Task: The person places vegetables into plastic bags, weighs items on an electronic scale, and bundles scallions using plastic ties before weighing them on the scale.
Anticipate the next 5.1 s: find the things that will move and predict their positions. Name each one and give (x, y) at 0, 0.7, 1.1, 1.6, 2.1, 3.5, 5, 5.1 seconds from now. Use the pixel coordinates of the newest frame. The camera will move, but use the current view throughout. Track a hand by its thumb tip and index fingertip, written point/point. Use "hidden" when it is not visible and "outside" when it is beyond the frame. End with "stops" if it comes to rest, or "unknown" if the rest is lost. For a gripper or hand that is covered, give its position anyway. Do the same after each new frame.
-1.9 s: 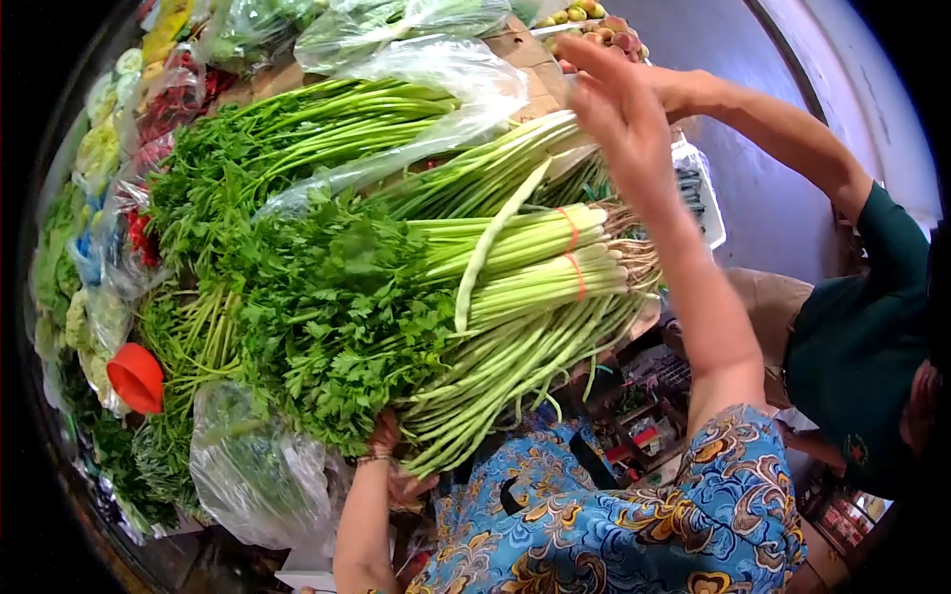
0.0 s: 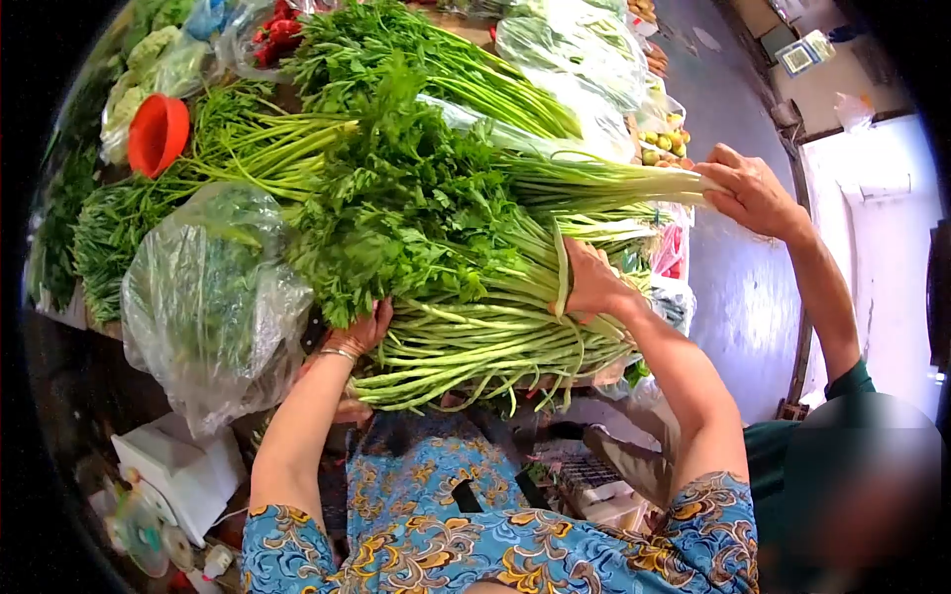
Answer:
banded celery bunch: (483, 238) (539, 186) (552, 53) (284, 132) (307, 121) (307, 121) hidden hidden
small pink plastic bag: (345, 404) (333, 406) (320, 396) (321, 392) (331, 410) (420, 526) (427, 467) (429, 451)
left hand: (378, 309)/(374, 289) (385, 299)/(386, 266) (384, 296)/(388, 263) (384, 298)/(389, 263) (386, 296)/(389, 265) (414, 513)/(408, 520) (424, 478)/(419, 484) (427, 467)/(422, 473)
right hand: (557, 306)/(565, 238) (667, 352)/(601, 301) (590, 151)/(560, 101) (344, 146)/(347, 88) (496, 360)/(505, 333) (463, 564)/(466, 554) (422, 481)/(425, 475) (426, 465)/(429, 460)

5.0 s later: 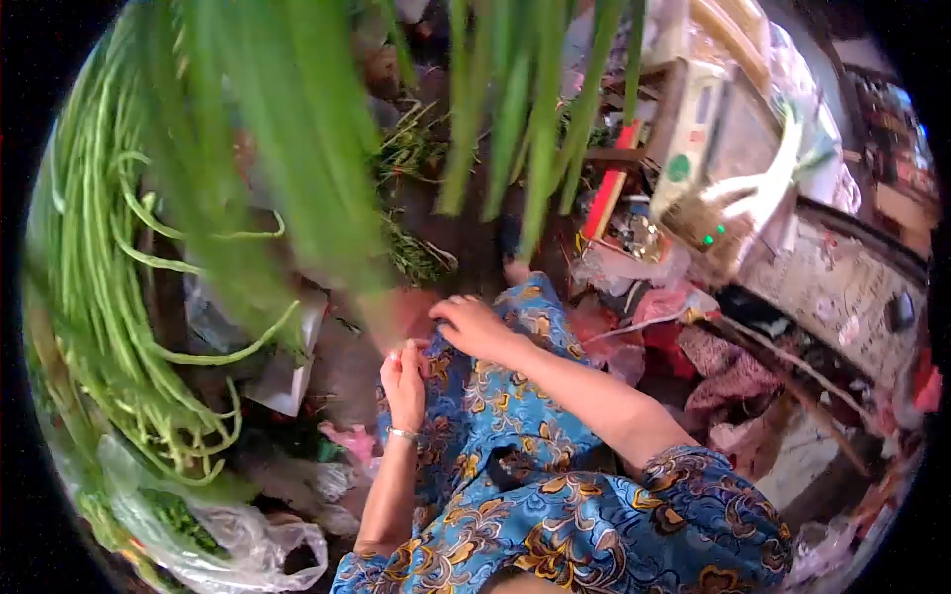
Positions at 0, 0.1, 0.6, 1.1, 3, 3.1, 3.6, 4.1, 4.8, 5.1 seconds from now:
thick white scallion bunch: (764, 190) (764, 190) (764, 190) (764, 190) (751, 190) (751, 184) (762, 222) (832, 449) (485, 566) (407, 537)
small pink plastic bag: (409, 316) (397, 293) (393, 257) (437, 321) (434, 316) (436, 315) (437, 324) (416, 346) (363, 553) (393, 550)
left hand: (409, 339)/(428, 347) (409, 316)/(425, 323) (415, 283)/(421, 288) (415, 306)/(419, 306) (401, 320)/(400, 308) (402, 322)/(400, 307) (402, 326)/(402, 313) (390, 341)/(386, 327) outside/(309, 582) (394, 571)/(338, 540)
right hand: (445, 326)/(441, 315) (432, 302)/(430, 290) (431, 271)/(421, 257) (456, 306)/(452, 288) (780, 183)/(782, 149) (763, 182)/(763, 144) (761, 211)/(755, 204) (823, 399)/(843, 396) (480, 578)/(472, 579) (403, 562)/(383, 550)

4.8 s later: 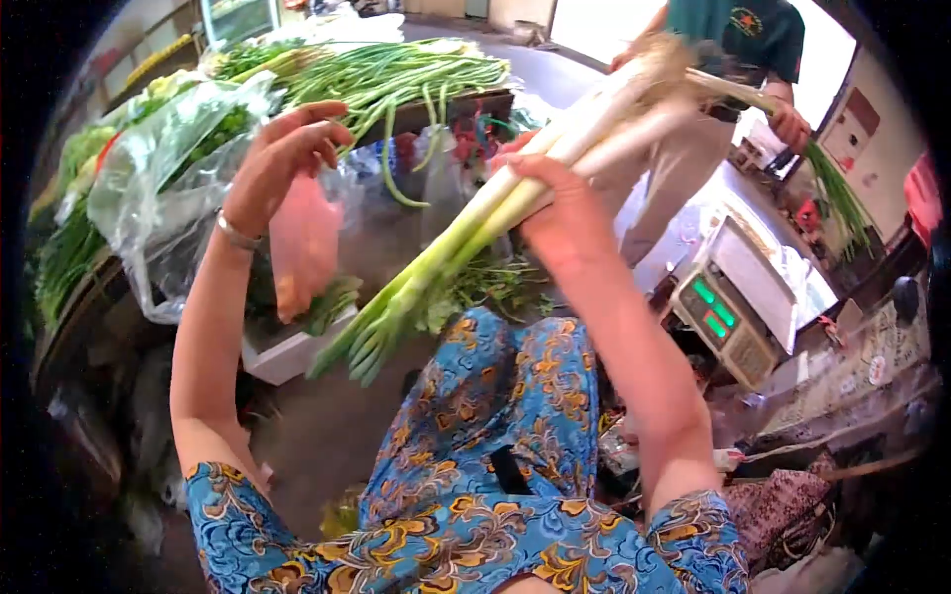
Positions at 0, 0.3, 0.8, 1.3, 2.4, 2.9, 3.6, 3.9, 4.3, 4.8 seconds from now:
thick white scallion bunch: (513, 193) (365, 283) (342, 322) (363, 337) (397, 328) (393, 342) (396, 336) (396, 356) (394, 371) (400, 355)
small pink plastic bag: (303, 245) (296, 315) (356, 369) (380, 362) hidden hidden hidden hidden hidden hidden
green plastic tie: hidden hidden hidden hidden hidden hidden (468, 189) (479, 174) (490, 169) (485, 176)
left hand: (328, 126)/(347, 114) (319, 246)/(336, 198) (352, 365)/(361, 324) (361, 369)/(391, 348) (415, 381)/(411, 366) (404, 368)/(400, 361) (408, 359)/(404, 353) (407, 377)/(405, 362) (403, 390)/(404, 376) (408, 373)/(404, 365)
right hand: (517, 162)/(524, 140) (347, 248)/(344, 237) (326, 298)/(329, 278) (385, 262)/(374, 239) (413, 238)/(407, 210) (481, 202)/(479, 198) (475, 204)/(468, 210) (487, 193)/(479, 201) (499, 190)/(489, 195) (502, 169)/(506, 163)

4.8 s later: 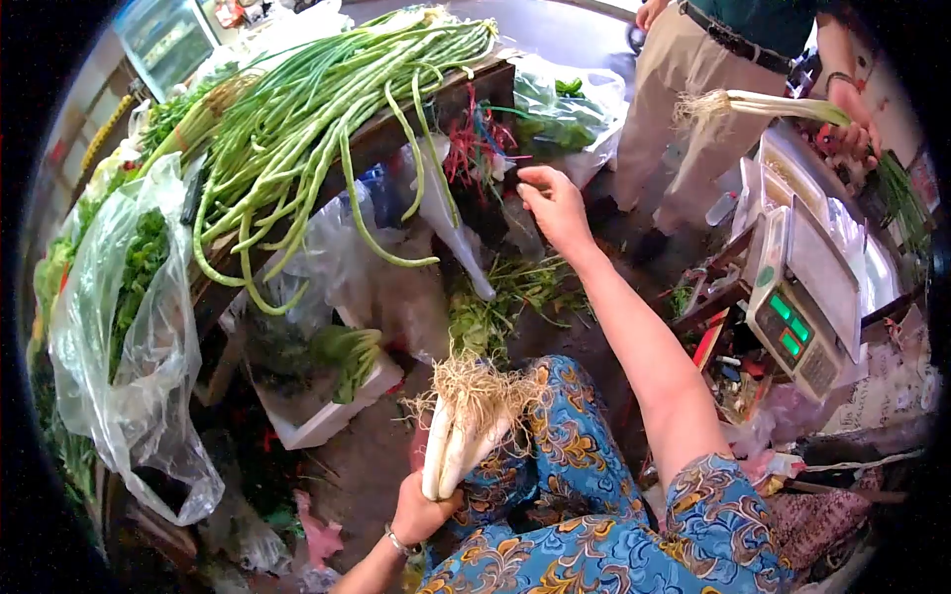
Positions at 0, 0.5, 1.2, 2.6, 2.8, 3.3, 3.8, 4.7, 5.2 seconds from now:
thick white scallion bunch: (446, 468) (438, 466) (439, 464) (453, 499) (486, 478) (523, 508) (514, 509) (517, 511) (522, 514)
small pink plastic bag: hidden hidden hidden hidden (432, 466) (464, 466) (454, 459) (457, 469) (463, 472)
green plastic tie: (499, 198) (494, 195) (473, 190) hidden hidden hidden (537, 492) (533, 484) (530, 497)
left hand: (460, 493)/(454, 479) (457, 485)/(447, 471) (463, 484)/(445, 476) (473, 528)/(465, 478) (498, 510)/(504, 481) (548, 517)/(548, 476) (498, 491)/(501, 479) (528, 497)/(526, 490) (527, 498)/(526, 499)
right hand: (522, 187)/(525, 174) (510, 158)/(508, 150) (483, 193)/(489, 186) (493, 482)/(491, 473) (524, 492)/(516, 483) (548, 509)/(541, 501) (548, 488)/(545, 482) (539, 480)/(535, 474) (548, 487)/(543, 469)

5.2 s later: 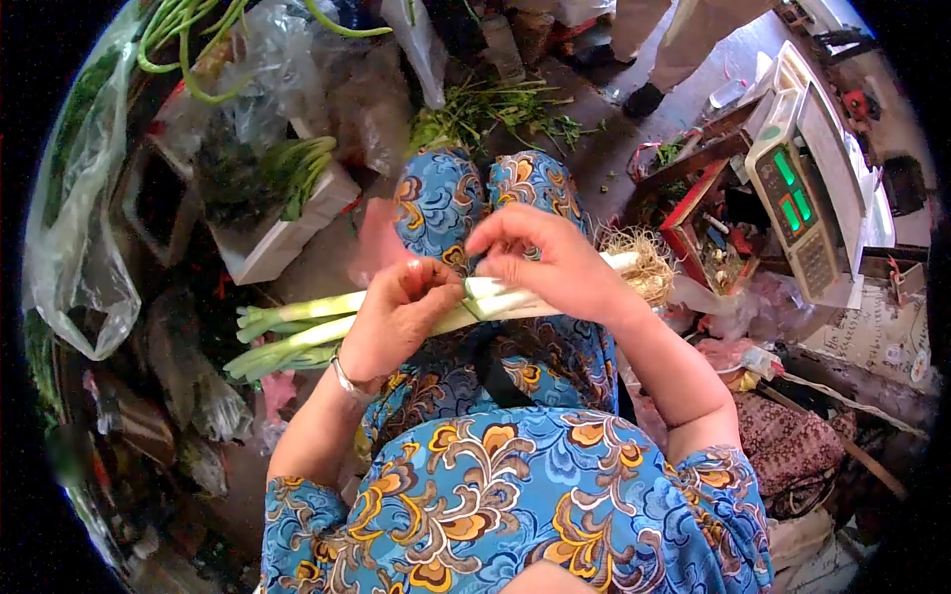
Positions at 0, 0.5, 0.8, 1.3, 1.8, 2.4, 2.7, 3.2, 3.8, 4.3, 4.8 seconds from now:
thick white scallion bunch: (449, 307) (454, 303) (452, 301) (447, 305) (454, 305) (453, 306) (453, 302) (453, 306) (506, 298) (762, 201) (837, 155)
small pink plastic bag: (379, 242) (377, 242) (389, 241) (382, 246) (385, 246) (384, 243) (382, 240) (381, 236) (364, 249) (174, 208) (239, 232)
green plastic tie: (468, 297) (476, 294) (475, 295) (480, 287) (477, 295) (483, 304) (490, 306) (473, 298) hidden hidden hidden
left hand: (458, 288)/(459, 291) (453, 313)/(450, 313) (461, 346)/(470, 347) (481, 315)/(478, 311) (478, 309)/(475, 299) (470, 305)/(467, 297) (470, 306)/(467, 295) (462, 288)/(465, 279) (338, 258)/(339, 245) (97, 205)/(111, 191) (141, 196)/(153, 180)
right hand: (484, 265)/(480, 243) (497, 287)/(506, 278) (490, 276)/(499, 271) (500, 271)/(506, 265) (498, 298)/(490, 282) (502, 309)/(499, 299) (492, 276)/(484, 266) (487, 281)/(482, 277) (489, 327)/(459, 286) (795, 254)/(794, 202) (848, 227)/(862, 200)

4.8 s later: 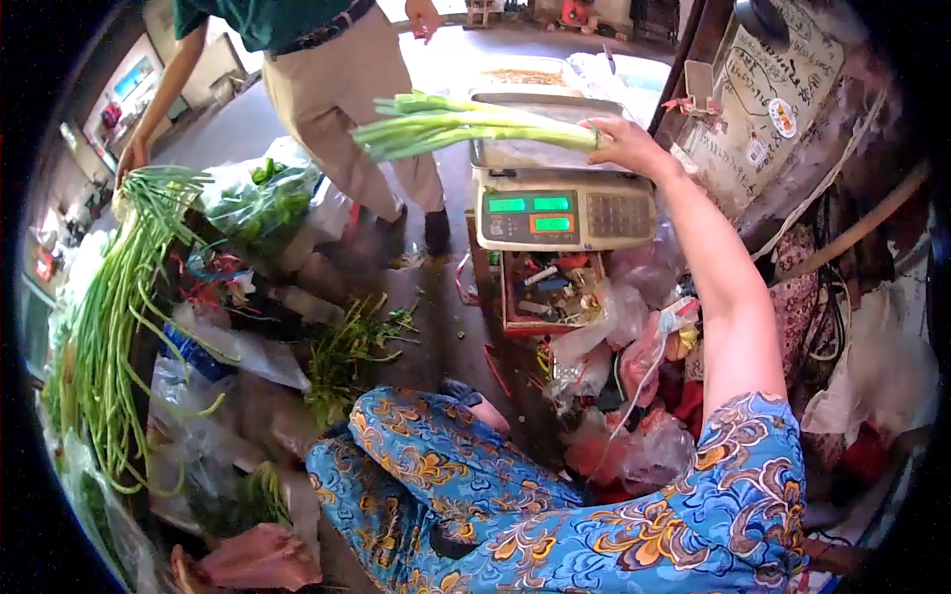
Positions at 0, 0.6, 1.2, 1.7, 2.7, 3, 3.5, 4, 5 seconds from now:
thick white scallion bunch: (528, 129) (537, 135) (536, 134) (485, 176) (414, 540) (465, 508) (516, 257) (539, 129) (568, 133)
small pink plastic bag: (256, 558) (275, 524) (301, 541) (260, 553) (109, 530) (147, 476) (163, 497) (234, 485) (281, 474)
left hand: (181, 562)/(180, 550) (225, 535)/(231, 525) (253, 539)/(259, 536) (200, 558)/(203, 551) unknown
right hand: (597, 158)/(584, 121) (570, 168)/(565, 108) (566, 171)/(562, 113) (546, 210)/(528, 177) (477, 533)/(441, 522) (483, 518)/(448, 505) (547, 271)/(525, 235) (557, 153)/(562, 113) (604, 244)/(605, 210)

